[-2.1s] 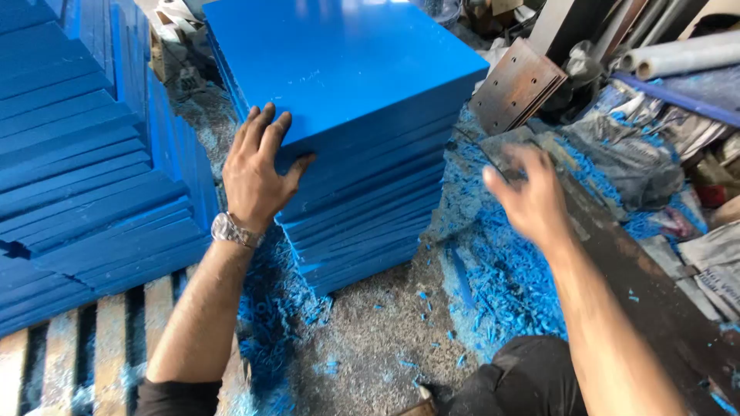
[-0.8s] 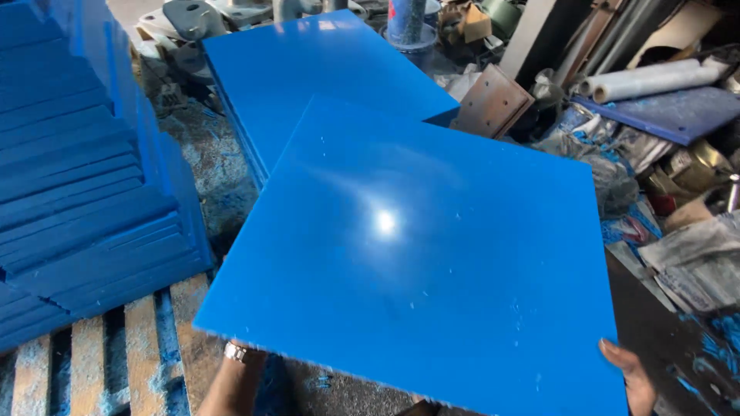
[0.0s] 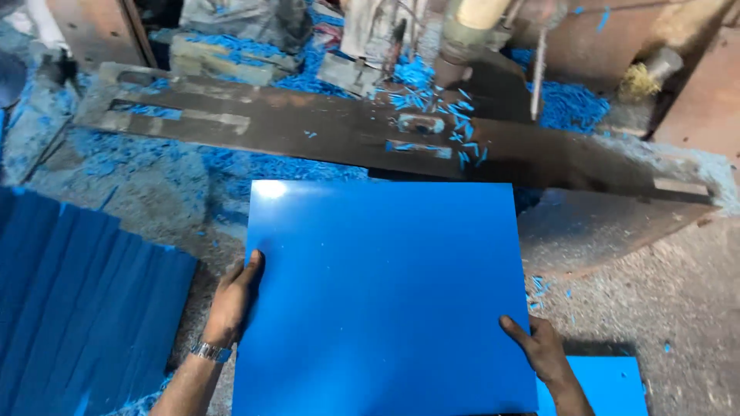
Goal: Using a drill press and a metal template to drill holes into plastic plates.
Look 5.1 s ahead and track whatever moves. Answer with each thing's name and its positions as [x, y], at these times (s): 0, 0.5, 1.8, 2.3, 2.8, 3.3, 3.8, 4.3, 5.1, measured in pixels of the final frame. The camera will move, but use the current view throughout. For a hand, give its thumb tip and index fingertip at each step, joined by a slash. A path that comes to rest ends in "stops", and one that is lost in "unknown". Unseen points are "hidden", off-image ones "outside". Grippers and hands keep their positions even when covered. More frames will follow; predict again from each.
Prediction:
blue plastic plate: [384, 300] [366, 280] [400, 272] [400, 272] [400, 272] [402, 270] [404, 267] [405, 265] hidden
brown metal template with four holes: [601, 229] [601, 229] [704, 310] [722, 298] [495, 276] [417, 283] [408, 285] [407, 274] [405, 271]
left hand: [258, 259]/[247, 264] [263, 241]/[252, 242] [364, 257]/[367, 236] [554, 275]/[552, 289] [318, 250]/[319, 245] [273, 271]/[275, 261] [277, 273]/[278, 261] [273, 273]/[275, 265] [269, 270]/[271, 264]
right hand: [506, 323]/[504, 336] [604, 236]/[588, 253] outside unknown

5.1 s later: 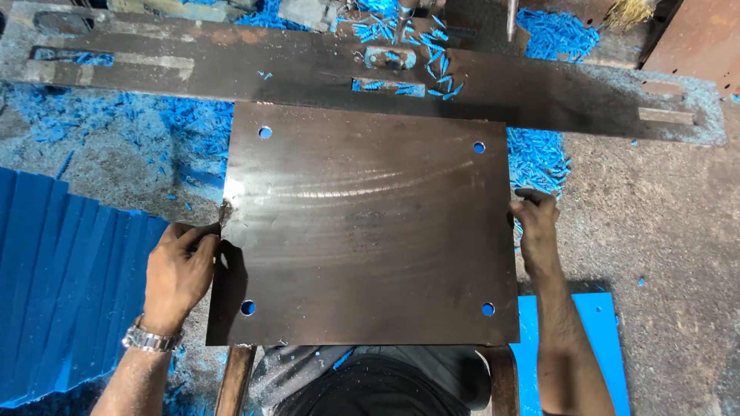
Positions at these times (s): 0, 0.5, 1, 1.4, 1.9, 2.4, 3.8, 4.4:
brown metal template with four holes: [365, 226] [366, 222] [371, 220] [345, 223] [346, 223] [353, 226] [327, 176] [328, 180]
left hand: [211, 237]/[214, 230] [182, 213]/[181, 199] [241, 197]/[242, 219] [208, 224]/[209, 238] [345, 105]/[334, 96] [443, 75]/[455, 59] [196, 160]/[184, 184] [242, 138]/[207, 114]
right hand: [512, 202]/[507, 215] [725, 184]/[716, 174] [511, 248]/[504, 263] [481, 215]/[480, 228] [481, 219]/[479, 239] [489, 232]/[487, 239] [482, 163]/[488, 189] [499, 179]/[491, 196]

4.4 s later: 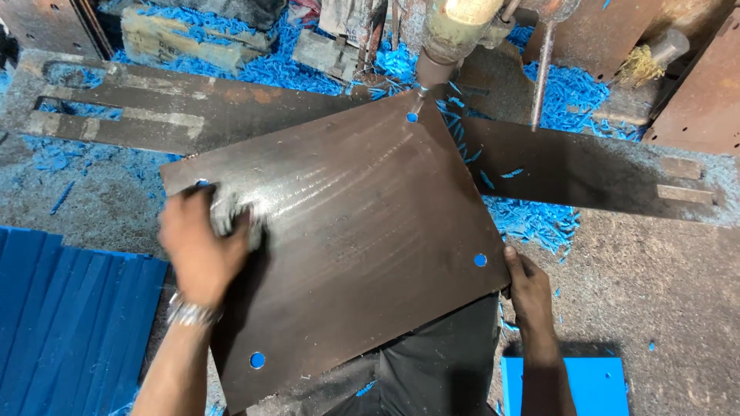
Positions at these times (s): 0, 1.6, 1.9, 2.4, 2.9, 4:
drill press feed handle: [542, 75] [607, 60] [582, 82] [579, 79] [577, 78] [558, 86]
left hand: [252, 209]/[219, 185] [407, 153]/[366, 108] stops
right hand: [510, 251]/[501, 265] [665, 101]/[661, 96] [599, 140]/[613, 127] [596, 142]/[610, 134] [597, 142]/[605, 137] [559, 152]/[571, 146]

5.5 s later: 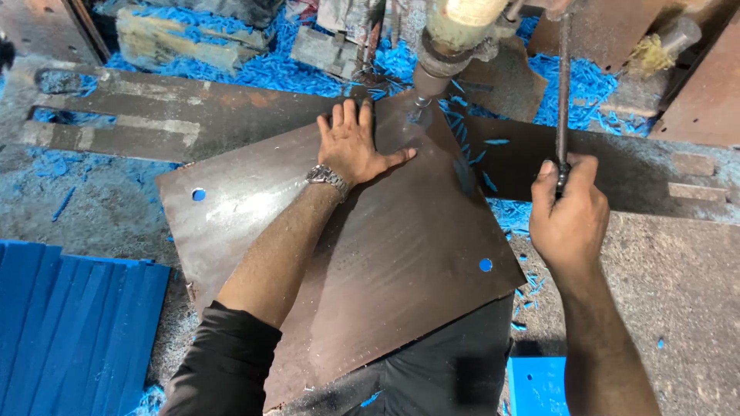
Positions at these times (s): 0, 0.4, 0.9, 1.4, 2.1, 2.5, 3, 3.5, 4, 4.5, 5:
drill press feed handle: [564, 92] [563, 91] [560, 93] [551, 95] [542, 95] [538, 92] [533, 90] [531, 80] [526, 79] [526, 71] [520, 69]
right hand: [549, 173]/[564, 166] [540, 164]/[554, 154] [535, 165]/[551, 158] [523, 166]/[540, 159] [510, 161]/[526, 155] [504, 150]/[519, 148] [498, 141]/[514, 140] [493, 126]/[513, 124] [490, 112]/[511, 111] [488, 99]/[515, 94] [489, 86]/[521, 79]

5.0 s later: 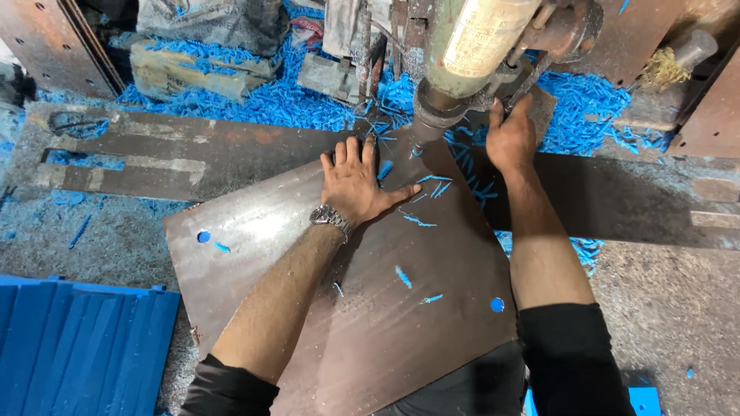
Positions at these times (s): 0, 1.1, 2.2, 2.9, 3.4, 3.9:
drill press feed handle: [526, 83] [537, 59] [548, 51] [631, 94] [552, 109] [552, 109]
left hand: [415, 188]/[369, 134] [420, 193]/[368, 137] [416, 193]/[368, 139] [423, 190]/[371, 137] [417, 191]/[371, 140] [526, 265]/[500, 228]
right hand: [494, 102]/[528, 93] [530, 65]/[515, 57] [510, 39]/[502, 37] [719, 200]/[671, 209] [572, 197]/[574, 196] [545, 338]/[529, 323]

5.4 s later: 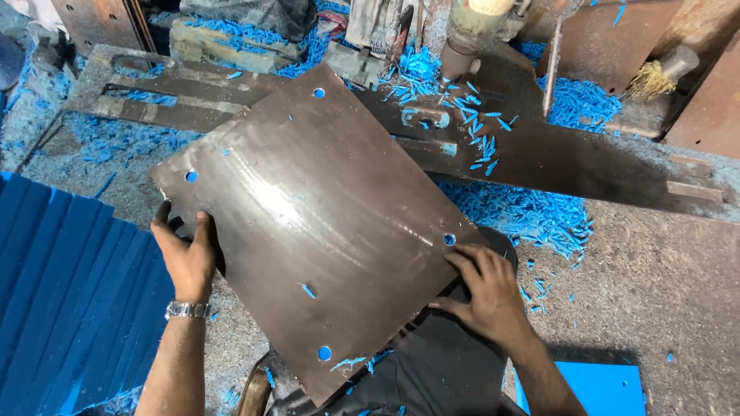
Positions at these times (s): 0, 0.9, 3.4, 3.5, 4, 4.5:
brown metal template with four holes: [318, 229] [326, 247] [384, 233] stops
drill press feed handle: [552, 67] [552, 67] hidden [576, 28] [618, 49] [600, 60]
left hand: [205, 218]/[168, 205] [222, 201]/[197, 177] [431, 135]/[397, 89] stops
right hand: [429, 307]/[450, 252] [437, 365]/[441, 317] unknown

